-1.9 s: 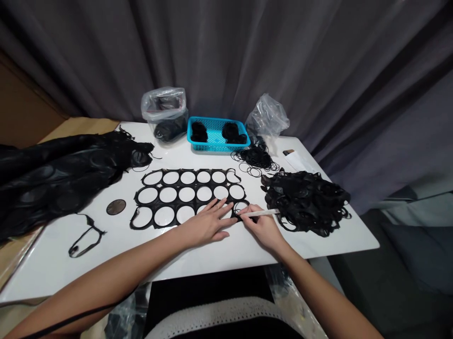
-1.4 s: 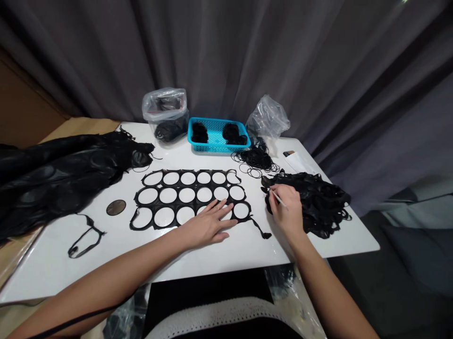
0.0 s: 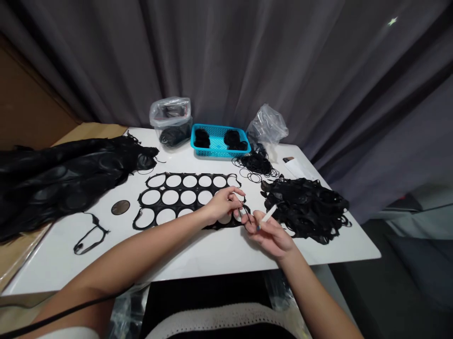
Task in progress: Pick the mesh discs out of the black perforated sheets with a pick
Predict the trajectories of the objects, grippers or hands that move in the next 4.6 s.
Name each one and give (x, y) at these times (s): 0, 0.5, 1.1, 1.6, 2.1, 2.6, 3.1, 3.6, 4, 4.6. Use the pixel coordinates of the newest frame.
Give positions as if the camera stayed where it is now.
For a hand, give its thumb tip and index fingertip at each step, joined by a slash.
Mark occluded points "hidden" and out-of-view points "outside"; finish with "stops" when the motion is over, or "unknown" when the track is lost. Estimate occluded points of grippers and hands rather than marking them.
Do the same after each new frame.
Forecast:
white pick tool: (268, 216) (261, 217) (247, 233) (264, 184) (242, 215) (242, 218) (239, 220) (236, 190) (236, 197) (236, 202)
left hand: (245, 202)/(245, 197) (230, 241)/(240, 225) (229, 238)/(238, 225) (224, 236)/(233, 221) (213, 245)/(221, 229) (213, 244)/(223, 228) (212, 246)/(222, 230) (219, 224)/(220, 208) stops
right hand: (259, 221)/(262, 224) (242, 219)/(242, 222) (245, 224)/(238, 223) (245, 190)/(250, 192) (226, 221)/(230, 224) (226, 222)/(229, 227) (238, 214)/(231, 215) (225, 194)/(232, 198) (222, 202)/(223, 204) (222, 205)/(223, 209)

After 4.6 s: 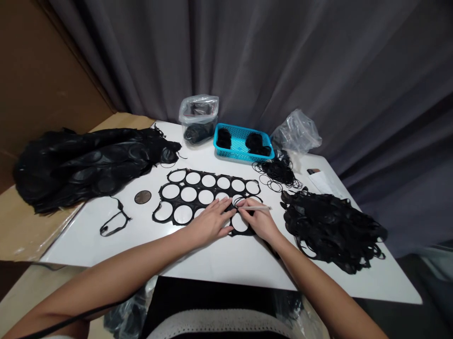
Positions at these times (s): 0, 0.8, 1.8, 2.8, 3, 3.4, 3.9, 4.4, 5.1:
white pick tool: (255, 208) (280, 177) (253, 187) (281, 169) (289, 164) (240, 182) (237, 190) (238, 187) (231, 199)
left hand: (231, 228)/(237, 211) (235, 213)/(239, 196) (235, 213)/(239, 197) (233, 213)/(238, 198) (233, 214)/(238, 198) (220, 210)/(223, 194) stops
right hand: (240, 208)/(240, 213) (259, 179)/(270, 182) (240, 190)/(246, 193) (273, 169)/(276, 171) (272, 166)/(276, 169) (226, 187)/(234, 191) (225, 191)/(229, 197) (226, 190)/(231, 194) (223, 196)/(225, 201)

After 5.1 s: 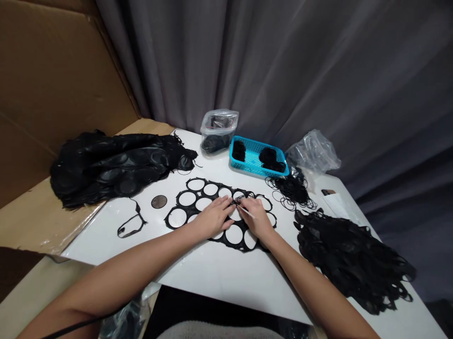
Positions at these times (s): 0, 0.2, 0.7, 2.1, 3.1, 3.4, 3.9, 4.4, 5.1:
white pick tool: (246, 211) (257, 194) (289, 183) (253, 217) (289, 197) (305, 202) (254, 241) (252, 244) (287, 203)
bunch of thin black rings: hidden hidden (265, 198) (207, 223) (207, 225) (206, 222) (203, 254) stops
left hand: (233, 221)/(236, 207) (232, 221)/(235, 208) (247, 212)/(248, 183) (225, 235)/(232, 222) (225, 235)/(231, 222) (225, 236)/(231, 221) (225, 263)/(233, 247) stops
right hand: (238, 207)/(239, 213) (255, 193)/(253, 197) (265, 190)/(275, 191) (239, 220)/(242, 225) (275, 195)/(274, 199) (288, 198)/(292, 205) (238, 243)/(240, 250) (237, 244)/(238, 250) (282, 202)/(279, 203)

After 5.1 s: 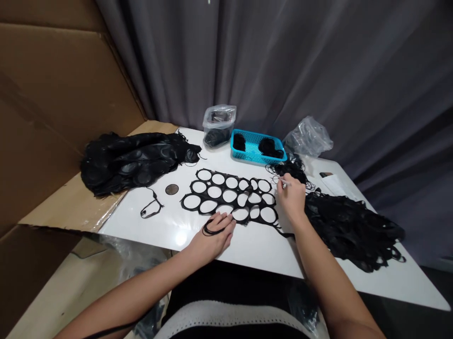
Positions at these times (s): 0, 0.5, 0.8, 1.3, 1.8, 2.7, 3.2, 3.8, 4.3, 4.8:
white pick tool: (285, 182) (242, 209) (240, 213) (228, 232) (279, 174) (243, 182) (241, 194) (243, 199) (257, 173) (263, 165)
bunch of thin black rings: (212, 229) (197, 231) (197, 232) (198, 232) (195, 212) (205, 197) (200, 196) (209, 204) (209, 203) (212, 184)
left hand: (231, 233)/(237, 222) (218, 233)/(223, 223) (217, 233)/(222, 222) (216, 233)/(223, 223) (217, 220)/(221, 216) (219, 199)/(220, 189) (217, 204)/(224, 196) (220, 215)/(224, 205) (219, 213)/(223, 209) (221, 196)/(226, 191)
right hand: (280, 181)/(278, 183) (227, 215)/(228, 219) (225, 218)/(226, 223) (228, 225)/(219, 223) (259, 178)/(263, 184) (230, 191)/(237, 191) (228, 196)/(230, 199) (230, 201)/(231, 207) (252, 169)/(251, 173) (248, 169)/(253, 174)

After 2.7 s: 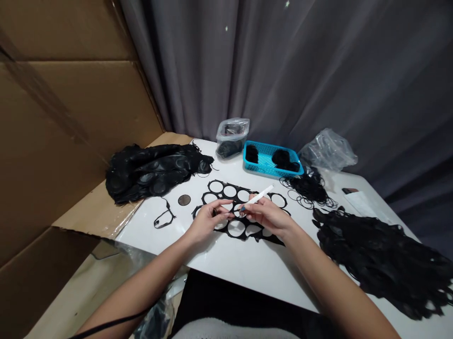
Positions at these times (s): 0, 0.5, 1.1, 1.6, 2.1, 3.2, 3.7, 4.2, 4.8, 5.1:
white pick tool: (258, 197) (255, 208) (257, 214) (272, 186) (279, 178) (257, 195) (271, 183) (259, 179) (241, 186) (242, 190)
bunch of thin black rings: (218, 210) (213, 208) (221, 217) (221, 216) (225, 196) (229, 201) (228, 200) (222, 184) (205, 185) (213, 196)
left hand: (233, 213)/(233, 202) (230, 218)/(237, 209) (232, 228)/(237, 218) (231, 226)/(235, 223) (234, 209)/(239, 203) (237, 212)/(241, 204) (236, 212)/(240, 205) (230, 180)/(233, 182) (219, 195)/(225, 190) (222, 207)/(227, 199)
right hand: (244, 206)/(251, 206) (241, 210)/(243, 213) (243, 215)/(244, 221) (266, 181)/(265, 185) (263, 181)/(268, 187) (246, 197)/(246, 201) (271, 182)/(267, 184) (243, 193)/(253, 194) (229, 191)/(229, 194) (231, 193)/(230, 195)

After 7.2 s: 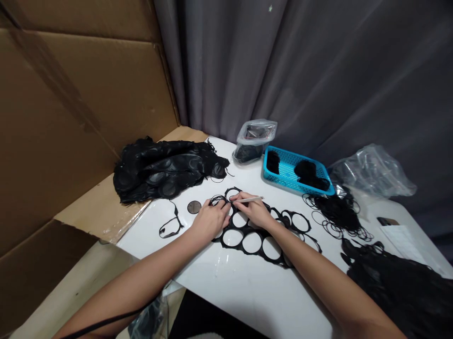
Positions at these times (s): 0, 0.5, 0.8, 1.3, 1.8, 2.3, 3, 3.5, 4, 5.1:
white pick tool: (247, 200) (247, 200) (246, 203) (244, 200) (268, 197) (242, 211) (286, 182) (261, 207) (256, 220) (275, 204)
bunch of thin black rings: (217, 202) (217, 201) (217, 201) (217, 201) (202, 204) (206, 219) (204, 216) (218, 223) (218, 221) (213, 222)
left hand: (229, 216)/(230, 207) (228, 215)/(229, 207) (228, 215)/(229, 206) (227, 215)/(230, 206) (215, 215)/(218, 207) (217, 232)/(222, 220) (215, 227)/(219, 218) (231, 236)/(235, 226) (228, 236)/(235, 226) (225, 239)/(232, 229)
right hand: (235, 202)/(237, 207) (236, 201)/(235, 205) (235, 203)/(234, 206) (234, 201)/(234, 205) (254, 191)/(262, 193) (226, 214)/(228, 217) (268, 180)/(271, 185) (245, 209)/(250, 212) (239, 220)/(243, 227) (256, 204)/(265, 209)

